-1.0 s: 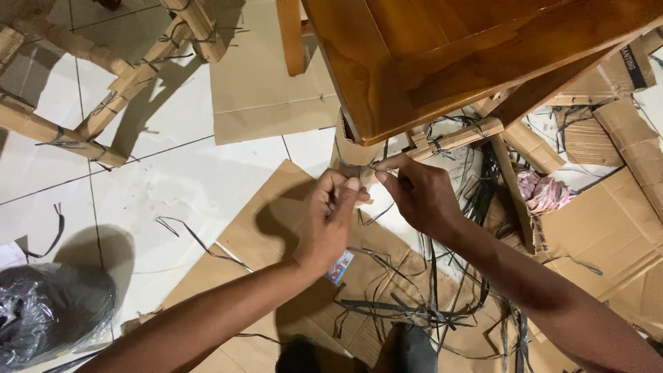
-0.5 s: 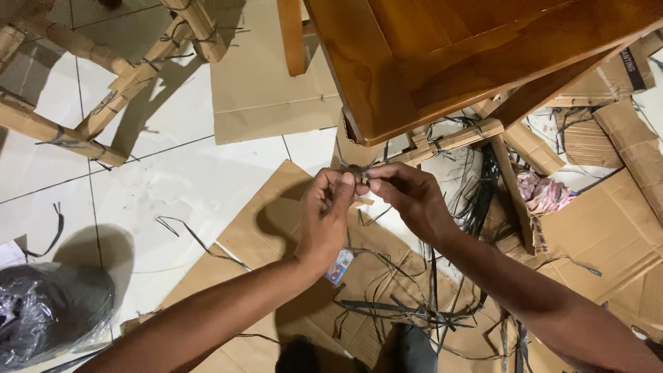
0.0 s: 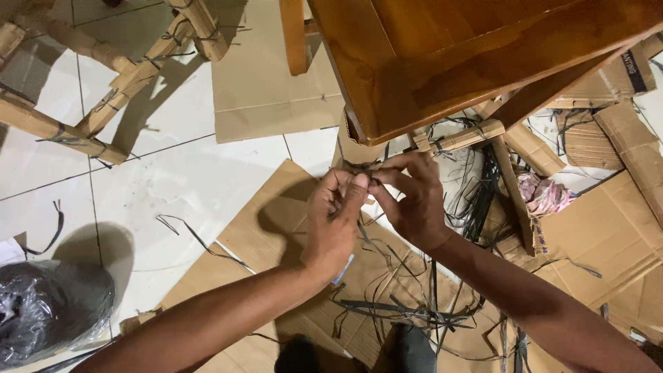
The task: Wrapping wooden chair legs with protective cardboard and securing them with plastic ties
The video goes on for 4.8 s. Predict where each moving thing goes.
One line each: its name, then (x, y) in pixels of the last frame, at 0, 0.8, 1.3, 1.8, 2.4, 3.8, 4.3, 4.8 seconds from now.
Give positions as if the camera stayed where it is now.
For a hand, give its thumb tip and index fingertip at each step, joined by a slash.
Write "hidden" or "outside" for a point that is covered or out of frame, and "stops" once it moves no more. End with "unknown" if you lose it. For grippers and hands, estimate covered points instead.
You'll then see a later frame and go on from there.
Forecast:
left hand: (360, 177)/(359, 194) (386, 217)/(376, 217) (358, 185)/(355, 182) (367, 202)/(364, 202) (347, 180)/(364, 171) (356, 172)/(361, 175) (355, 170)/(359, 172) (360, 175)/(365, 171)

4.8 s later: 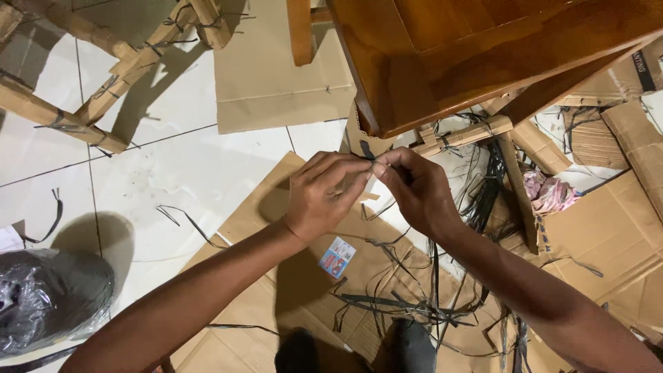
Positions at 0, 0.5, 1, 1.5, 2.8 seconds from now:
black plastic tie: (371, 160) (374, 159) (381, 166) (383, 164) (383, 170)
left hand: (365, 170)/(371, 165) (357, 163)/(359, 172) (357, 161)/(351, 167) (368, 159)/(347, 167) (383, 177)/(370, 187)
right hand: (378, 167)/(374, 168) (378, 168)/(376, 169) (406, 172)/(402, 173) (402, 180)/(397, 181) (403, 204)/(418, 233)

